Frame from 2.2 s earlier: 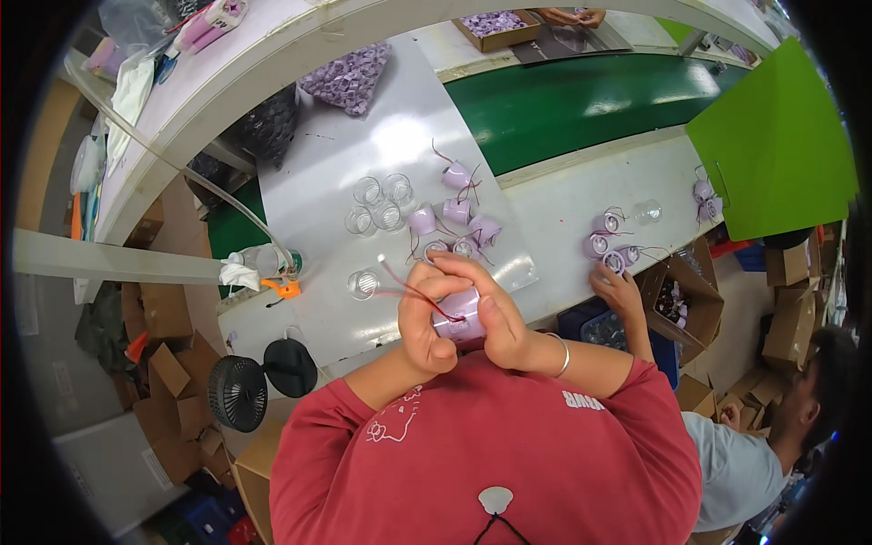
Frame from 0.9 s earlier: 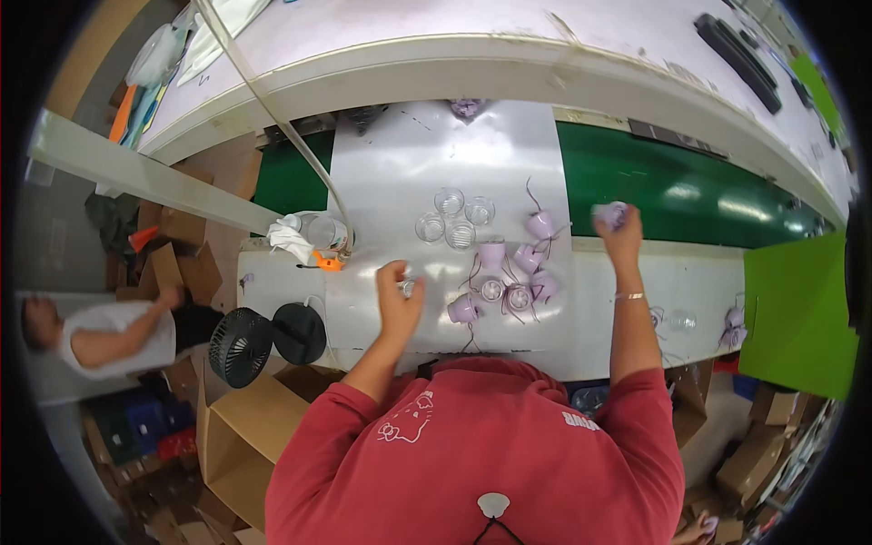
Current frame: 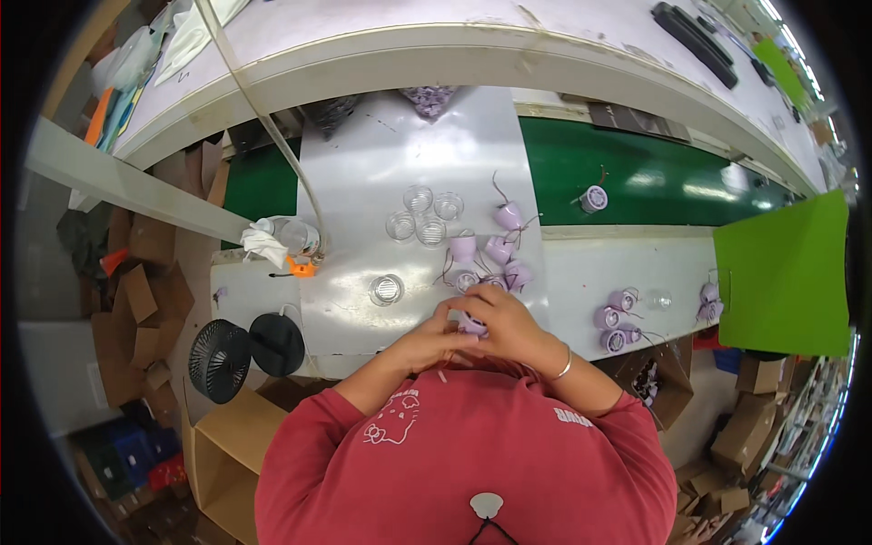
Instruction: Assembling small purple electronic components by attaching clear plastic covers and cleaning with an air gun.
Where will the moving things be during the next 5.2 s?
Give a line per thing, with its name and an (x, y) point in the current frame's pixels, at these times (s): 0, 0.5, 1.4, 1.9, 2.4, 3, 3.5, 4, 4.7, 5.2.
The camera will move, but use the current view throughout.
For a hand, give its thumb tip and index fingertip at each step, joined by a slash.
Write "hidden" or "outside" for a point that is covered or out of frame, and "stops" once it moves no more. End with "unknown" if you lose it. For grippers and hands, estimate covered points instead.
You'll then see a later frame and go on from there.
purple component with wires: (471, 323) (468, 372) (477, 344) (470, 359) (441, 374) (434, 372) (435, 382) (459, 324) (592, 187) (606, 188)
clear plastic cover: (387, 289) (387, 289) (410, 315) (411, 331) (422, 337) (422, 369) (425, 384) (459, 336) (588, 192) (600, 192)
left hand: (469, 333)/(475, 313) (430, 339)/(428, 341) (429, 333)/(413, 286) (437, 353)/(422, 300) (414, 320)/(442, 304) (386, 346)/(435, 287) (425, 369)/(443, 317) (452, 284)/(468, 293) (424, 249)/(409, 230) (473, 250)/(463, 211)
right hand: (469, 340)/(459, 307) (451, 355)/(448, 349) (457, 310)/(456, 312) (454, 335)/(449, 335) (465, 319)/(460, 304) (463, 353)/(460, 304) (467, 344)/(447, 302) (542, 288)/(491, 286) (575, 197)/(599, 185) (501, 229)/(509, 203)

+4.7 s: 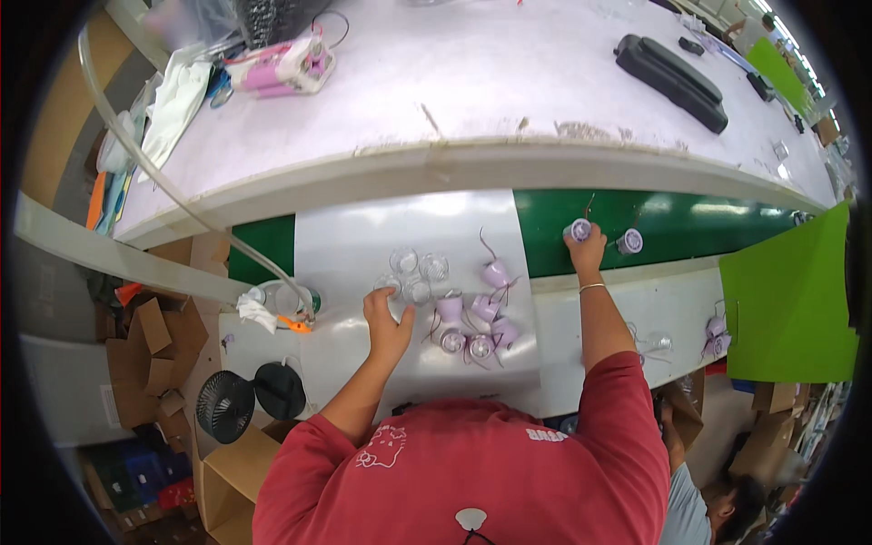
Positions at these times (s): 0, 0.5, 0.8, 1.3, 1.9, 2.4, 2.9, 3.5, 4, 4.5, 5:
purple component with wires: (495, 272) (491, 265) (490, 320) (513, 366) hidden hidden (413, 438) (373, 473) (338, 524) (335, 538) (537, 464)
clear plastic cover: (388, 287) (388, 287) (388, 287) (388, 287) (388, 287) (386, 320) (400, 372) (399, 395) (377, 426) (381, 441) (407, 410)
left hand: (409, 308)/(393, 291) (451, 312)/(437, 276) (480, 343)/(472, 279) (463, 390)/(473, 369) (400, 316)/(378, 297) (413, 332)/(379, 300) (425, 399)/(396, 345) (389, 382)/(404, 373) (355, 429)/(377, 394) (374, 452)/(383, 421) (411, 413)/(405, 367)
right hand: (565, 239)/(590, 223) (485, 283)/(493, 255) (502, 330)/(486, 296) (531, 374)/(504, 344) (455, 349)/(456, 345) (464, 338)/(468, 338) (428, 366)/(431, 370) (429, 395)/(420, 386) (442, 420)/(407, 418) (445, 432)/(418, 397) (542, 394)/(520, 365)

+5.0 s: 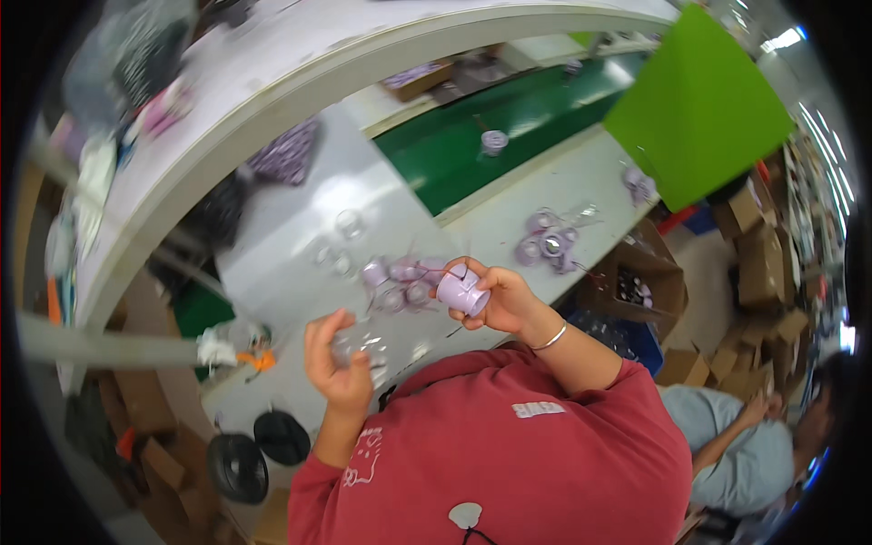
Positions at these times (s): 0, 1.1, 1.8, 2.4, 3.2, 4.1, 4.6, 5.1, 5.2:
purple component with wires: (462, 290) (685, 350) (636, 246) (607, 193) (599, 201) stops
clear plastic cover: (358, 347) (397, 303) (397, 303) (587, 220) (330, 370) (391, 389) (353, 361) (351, 373) (355, 371)
purple component with wires: (431, 270) (431, 270) (431, 270) (431, 270) (444, 271) (447, 328) (450, 379) (435, 385) (441, 390)
left hand: (363, 348)/(340, 314) (387, 277)/(385, 260) (383, 283)/(382, 271) (633, 295)/(669, 265) (369, 373)/(322, 320) (396, 356)/(397, 364) (297, 369)/(316, 334) (325, 396)/(321, 351) (328, 387)/(323, 351)
right hand: (482, 288)/(448, 275) (690, 359)/(686, 344) (633, 246)/(634, 246) (599, 200)/(611, 196) (448, 287)/(436, 261) (413, 380)/(392, 348) (404, 346)/(408, 351) (388, 355)/(388, 359) (387, 357)/(388, 363)

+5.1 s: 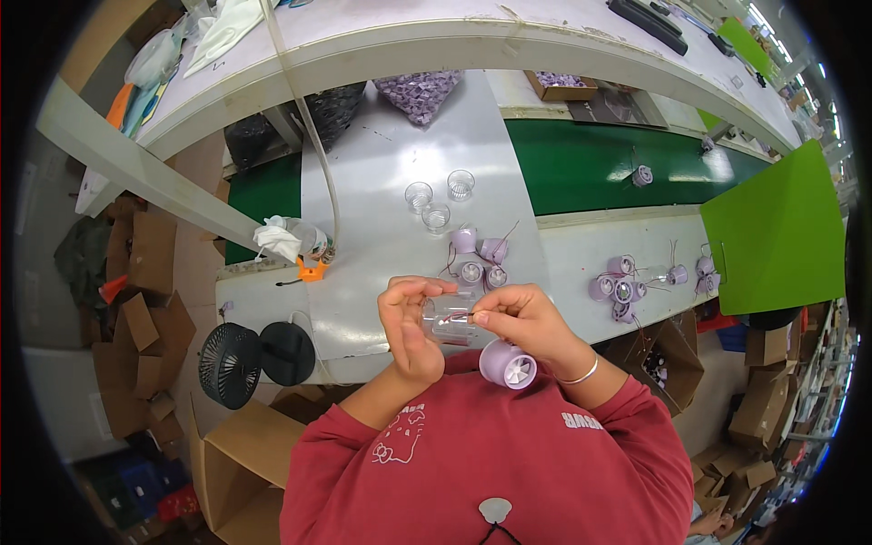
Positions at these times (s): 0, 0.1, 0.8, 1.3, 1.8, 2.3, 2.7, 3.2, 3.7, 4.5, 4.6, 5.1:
clear plastic cover: (450, 319) (454, 318) (571, 352) (598, 335) (504, 345) (478, 379) (454, 387) (511, 223) (595, 76) (584, 185) (573, 183) (588, 181)
purple component with wires: (507, 365) (509, 372) (505, 343) (511, 320) (492, 329) (476, 349) (463, 358) (489, 238) (562, 126) (587, 182) (576, 179) (593, 177)
left hand: (409, 330)/(419, 284) (415, 323)/(421, 285) (423, 308)/(441, 308) (425, 333)/(454, 292) (422, 306)/(443, 322) (400, 355)/(446, 264) (441, 371)/(438, 274) (417, 239)/(446, 248) (430, 229)/(456, 230) (434, 253)/(414, 235) (433, 246)/(408, 227) (468, 229)/(459, 210)
right hand: (477, 318)/(473, 322) (474, 320)/(470, 325) (498, 331)/(471, 306) (478, 344)/(477, 282) (486, 325)/(481, 288) (482, 320)/(462, 289) (477, 306)/(448, 293) (477, 307)/(472, 245) (480, 288)/(494, 225) (567, 195)/(588, 184) (565, 198)/(586, 185) (482, 286)/(482, 257)

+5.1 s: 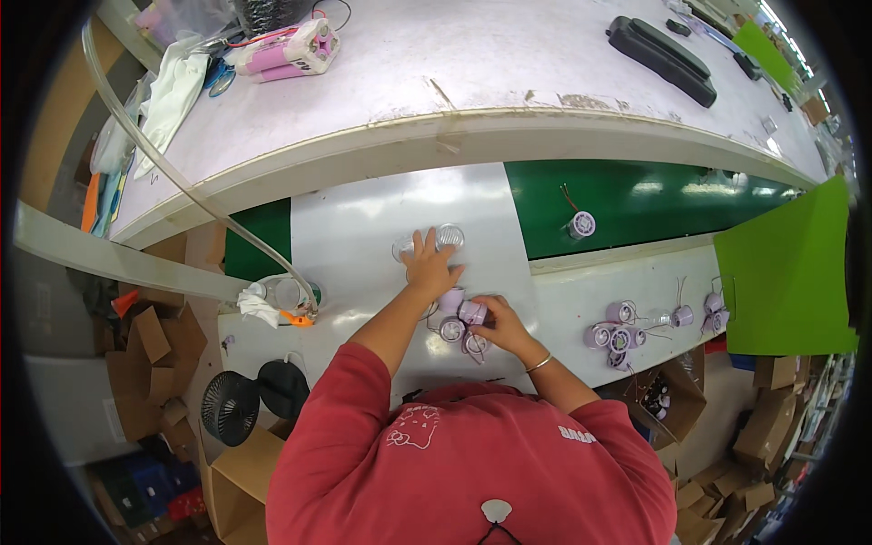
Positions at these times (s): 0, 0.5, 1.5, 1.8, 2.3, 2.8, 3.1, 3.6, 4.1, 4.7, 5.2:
purple component with wires: (473, 312) (501, 326) hidden hidden (462, 399) (457, 407) (446, 413) (444, 408) (433, 411) (434, 418) (452, 378)
clear plastic cover: (421, 266) (421, 266) (421, 266) (408, 330) (390, 378) (398, 381) (412, 385) (411, 383) (428, 403) (430, 410) (443, 377)
clear plastic cover: (403, 251) (402, 298) stops
clear plastic cover: (450, 237) (441, 299) stops
left hand: (460, 272)/(452, 251) (451, 328)/(450, 297) (411, 346)/(389, 320) (424, 339)/(401, 314) (406, 387)/(397, 334) (423, 402)/(404, 349) (423, 387)/(422, 344) (386, 357)/(425, 344) (384, 408)/(434, 349) (411, 428)/(439, 375) (423, 320)/(433, 328)
right hand: (472, 333)/(473, 302) (485, 335)/(516, 293) (466, 358)/(465, 356) (465, 347)/(465, 346) (445, 365)/(444, 362) (442, 380)/(437, 376) (431, 386)/(425, 381) (457, 391)/(439, 359) (467, 387)/(449, 349) (461, 393)/(438, 353) (500, 338)/(468, 318)

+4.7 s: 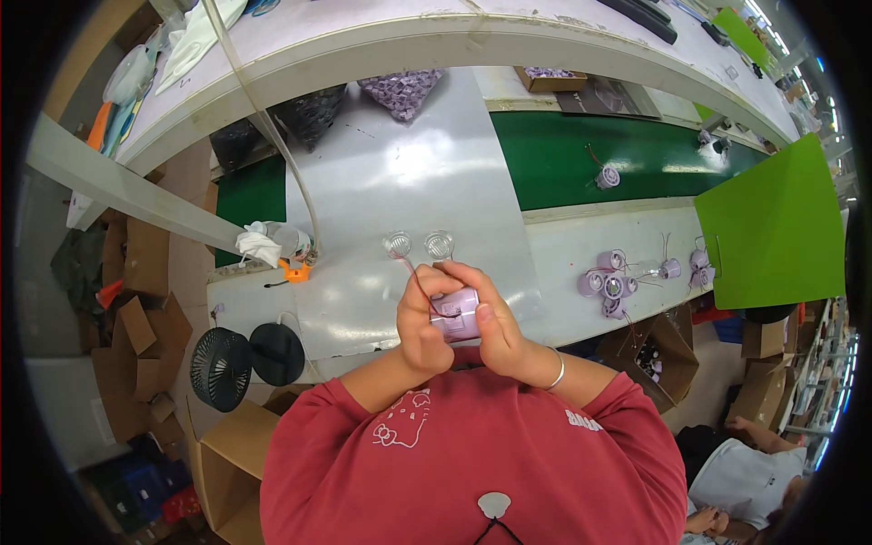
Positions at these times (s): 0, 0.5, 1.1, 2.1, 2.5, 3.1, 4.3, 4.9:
purple component with wires: (458, 315) (471, 288) (492, 251) (573, 154) stops
clear plastic cover: (448, 317) (456, 298) (485, 272) (567, 162) stops
clear plastic cover: (396, 245) (396, 245) (396, 245) (396, 245) (396, 245) (396, 245) (459, 285) (445, 275)
purple component with wires: (466, 307) (466, 307) (466, 307) (466, 307) (494, 325) hidden (527, 315) (514, 286)
left hand: (431, 337)/(453, 289) (431, 241)/(441, 251) (452, 239)/(469, 245) (436, 297)/(434, 292) (474, 322)/(475, 312) (423, 279)/(410, 270) (479, 323)/(463, 257) (469, 291)/(444, 248)
right hand: (476, 305)/(449, 268) (512, 243)/(474, 241) (483, 289)/(485, 236) (457, 302)/(460, 298) (487, 315)/(492, 317) (467, 293)/(467, 289) (487, 296)/(481, 299) (489, 272)/(485, 268)

